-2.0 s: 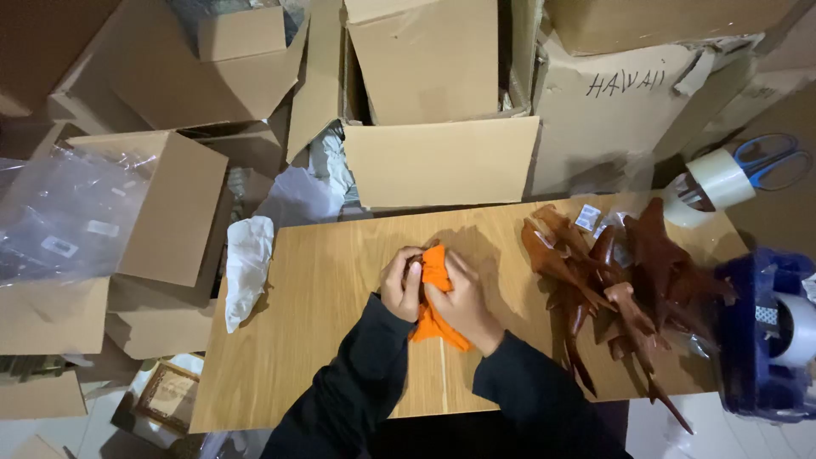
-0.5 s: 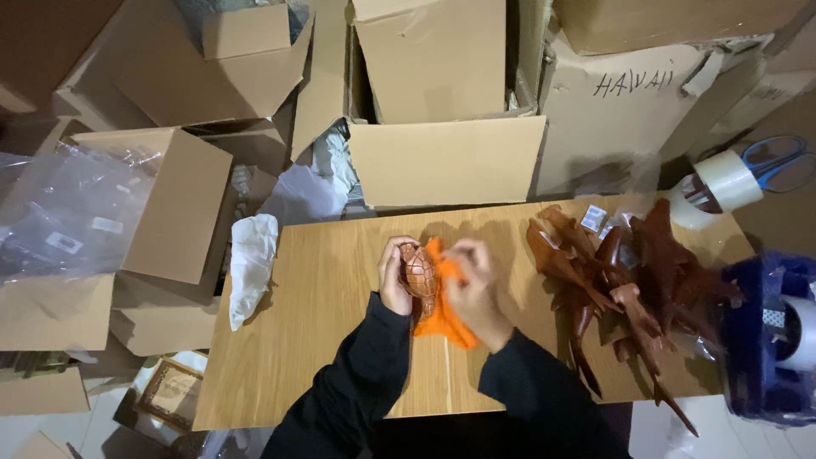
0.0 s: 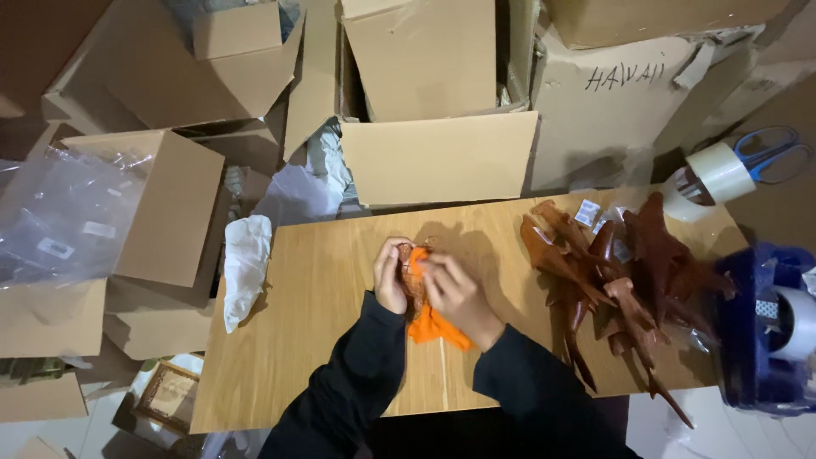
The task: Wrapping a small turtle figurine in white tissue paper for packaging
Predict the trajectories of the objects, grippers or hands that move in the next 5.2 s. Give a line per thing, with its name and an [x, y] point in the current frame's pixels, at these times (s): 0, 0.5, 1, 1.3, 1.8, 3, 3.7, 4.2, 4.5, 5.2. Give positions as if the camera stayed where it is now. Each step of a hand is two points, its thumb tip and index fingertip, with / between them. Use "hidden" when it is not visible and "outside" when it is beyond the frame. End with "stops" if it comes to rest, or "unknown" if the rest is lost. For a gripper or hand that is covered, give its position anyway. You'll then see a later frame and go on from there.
carved wooden turtle figurine: [409, 272] [415, 260] [408, 258] [416, 273] [403, 263] [404, 256] [391, 247] [404, 255] [421, 296] [388, 355]
orange cloth: [430, 306] [431, 317] [432, 315] [444, 308] [437, 308] [440, 303] [514, 260] stops
left hand: [393, 248]/[413, 247] [392, 249]/[412, 248] [385, 246]/[404, 243] [391, 247]/[404, 242] [385, 240]/[400, 235] [386, 239]/[400, 233] [366, 227]/[380, 219] [383, 227]/[391, 224] [405, 261]/[416, 259] outside
right hand: [423, 269]/[421, 270] [401, 287]/[404, 285] [408, 284]/[410, 283] [431, 255]/[430, 254] [423, 268]/[423, 268] [441, 251]/[454, 273] [442, 282]/[455, 243] [431, 312]/[463, 251] [415, 339]/[400, 321] [407, 375]/[381, 363]

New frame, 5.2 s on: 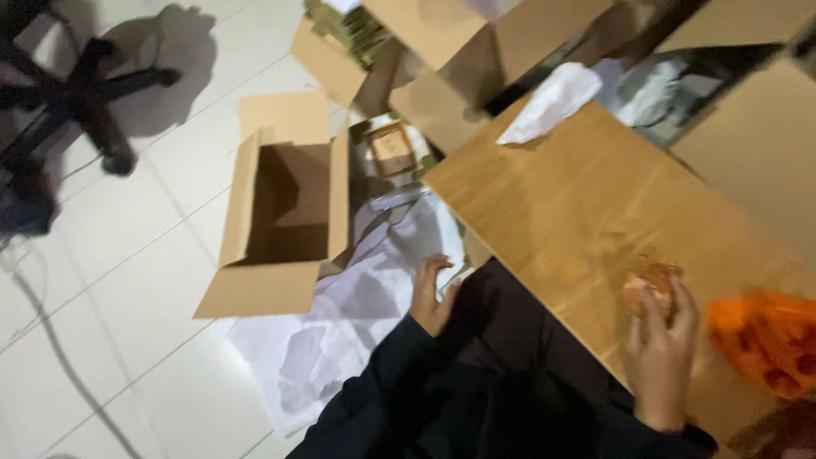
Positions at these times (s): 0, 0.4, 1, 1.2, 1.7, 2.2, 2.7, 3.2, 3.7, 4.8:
carved wooden turtle figurine: [651, 288] [676, 303] [669, 303] [678, 304] [679, 303] [684, 305] [688, 301] [800, 343] [744, 318] [722, 302]
white tissue paper sheet: [437, 233] [437, 233] [437, 233] [437, 233] [437, 233] [456, 234] [424, 208] [639, 271] [636, 285] [701, 283]
left hand: [456, 278]/[451, 266] [393, 303]/[381, 267] [371, 345]/[362, 311] [361, 337]/[369, 307] [398, 294]/[399, 284] [494, 275]/[478, 262] [432, 230]/[428, 215] [743, 290]/[740, 267] [610, 309]/[623, 269] [646, 308]/[671, 275]
right hand: [643, 316]/[641, 286] [673, 321]/[676, 298] [663, 332]/[670, 294] [675, 329]/[679, 302] [673, 325]/[675, 300] [676, 322]/[674, 303] [674, 330]/[674, 301] [755, 348]/[783, 338] [693, 337]/[719, 323] [660, 337]/[714, 307]

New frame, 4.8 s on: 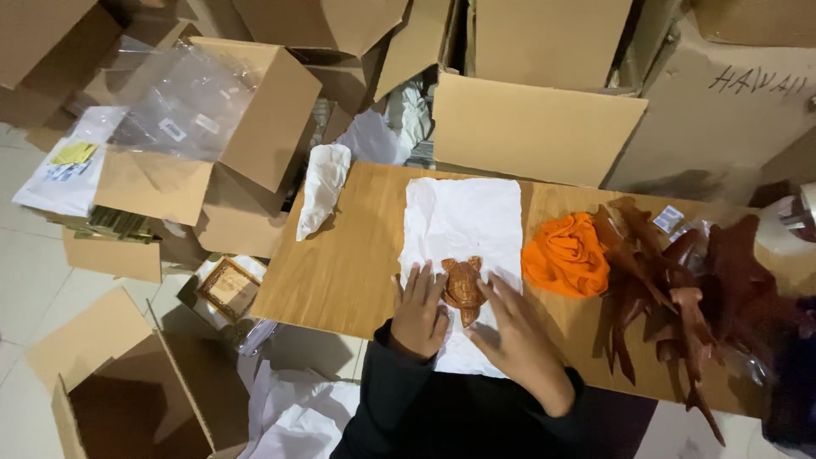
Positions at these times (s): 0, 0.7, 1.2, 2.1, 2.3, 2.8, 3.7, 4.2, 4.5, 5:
carved wooden turtle figurine: [463, 287] [474, 272] [477, 285] [477, 285] [464, 295] [459, 292] [464, 306] [465, 306] stops
white tissue paper sheet: [462, 268] [469, 262] [471, 267] [472, 295] [468, 294] [466, 296] [470, 291] [470, 295] [468, 297] [459, 280]
left hand: [448, 310]/[446, 273] [451, 310]/[452, 284] [440, 328]/[445, 289] [419, 387]/[434, 352] [418, 378]/[433, 334] [408, 372]/[433, 313] [417, 367]/[438, 321] [433, 387]/[440, 323] [420, 367]/[437, 323] [471, 330]/[486, 304]
right hand: [464, 330]/[478, 280] [503, 287]/[494, 272] [487, 382]/[503, 326] [531, 349]/[506, 304] [528, 361]/[490, 306] [503, 374]/[475, 323] [504, 397]/[486, 321] [518, 371]/[524, 313] [535, 349]/[517, 316] [495, 338]/[487, 317]

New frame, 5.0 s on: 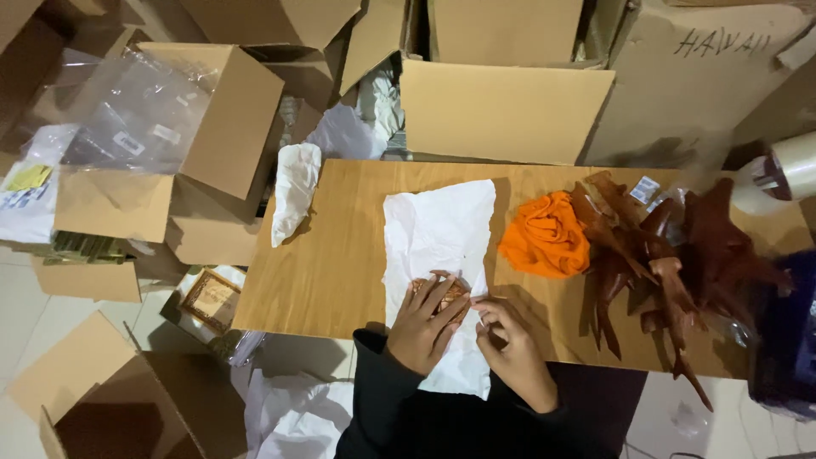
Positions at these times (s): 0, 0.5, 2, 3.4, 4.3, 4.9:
white tissue paper sheet: [440, 274] [442, 273] [430, 279] [450, 287] [441, 261] [439, 260]
left hand: [455, 324]/[469, 295] [448, 327]/[475, 304] [454, 327]/[469, 320] [397, 339]/[424, 316] [386, 303]/[385, 333] [389, 304]/[371, 297]
right hand: [480, 329]/[470, 309] [474, 314]/[472, 299] [458, 303]/[463, 257] [529, 361]/[499, 342] [504, 278]/[512, 280] [424, 323]/[429, 280]

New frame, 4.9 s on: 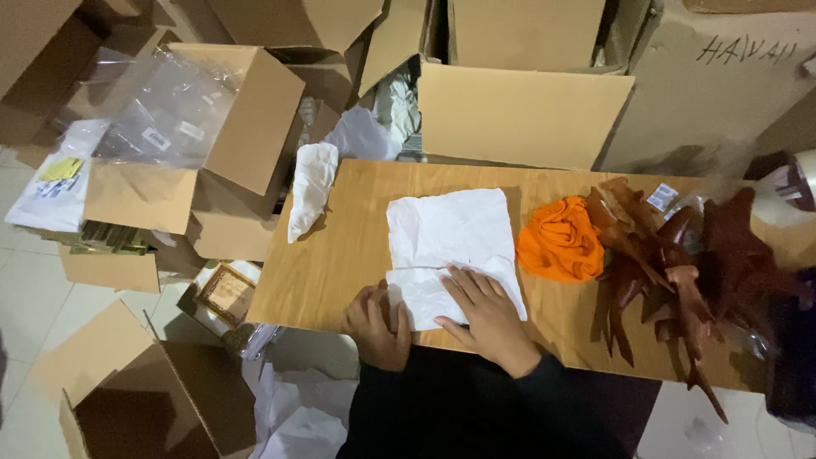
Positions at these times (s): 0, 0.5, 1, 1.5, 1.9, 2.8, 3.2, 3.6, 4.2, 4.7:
white tissue paper sheet: [453, 260] [452, 258] [452, 260] [458, 263] [458, 262] [458, 300] [457, 303] [466, 299] [449, 302] [451, 303]
left hand: [402, 302]/[384, 294] [445, 317]/[428, 279] [422, 314]/[417, 278] [430, 327]/[439, 277] [473, 333]/[458, 284] [446, 328]/[433, 297] [371, 319]/[365, 303] [461, 310]/[464, 274] [453, 319]/[414, 272] [459, 334]/[413, 274]
right hand: [436, 322]/[442, 279] [451, 305]/[442, 278] [454, 304]/[447, 274] [475, 307]/[469, 278] [483, 253]/[490, 215] [470, 333]/[460, 332] [470, 330]/[461, 332] [463, 342]/[463, 330] [452, 321]/[471, 272] [460, 331]/[476, 275]

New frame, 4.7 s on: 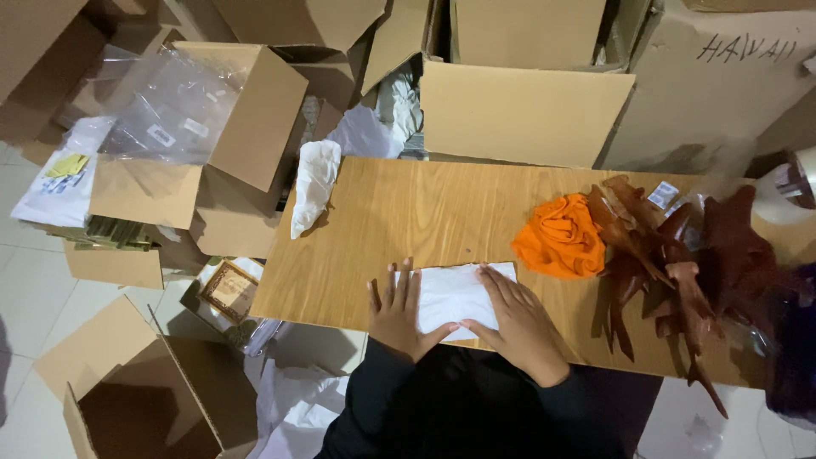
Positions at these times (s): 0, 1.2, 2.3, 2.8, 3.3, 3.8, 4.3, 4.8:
white tissue paper sheet: [453, 297] [455, 304] [472, 316] [467, 319] [462, 318] [470, 303] [479, 308] [492, 295]
left hand: [460, 328]/[415, 268] [455, 339]/[436, 278] [455, 292]/[469, 279] [442, 291]/[458, 294] [440, 291]/[450, 295] [420, 311]/[426, 295] [447, 347]/[465, 316] [460, 342]/[472, 326]
right hand: [461, 324]/[478, 269] [475, 357]/[481, 289] [493, 293]/[487, 272] [496, 292]/[486, 292] [464, 307]/[462, 294] [457, 331]/[456, 290] [489, 343]/[464, 300] [493, 352]/[481, 338]

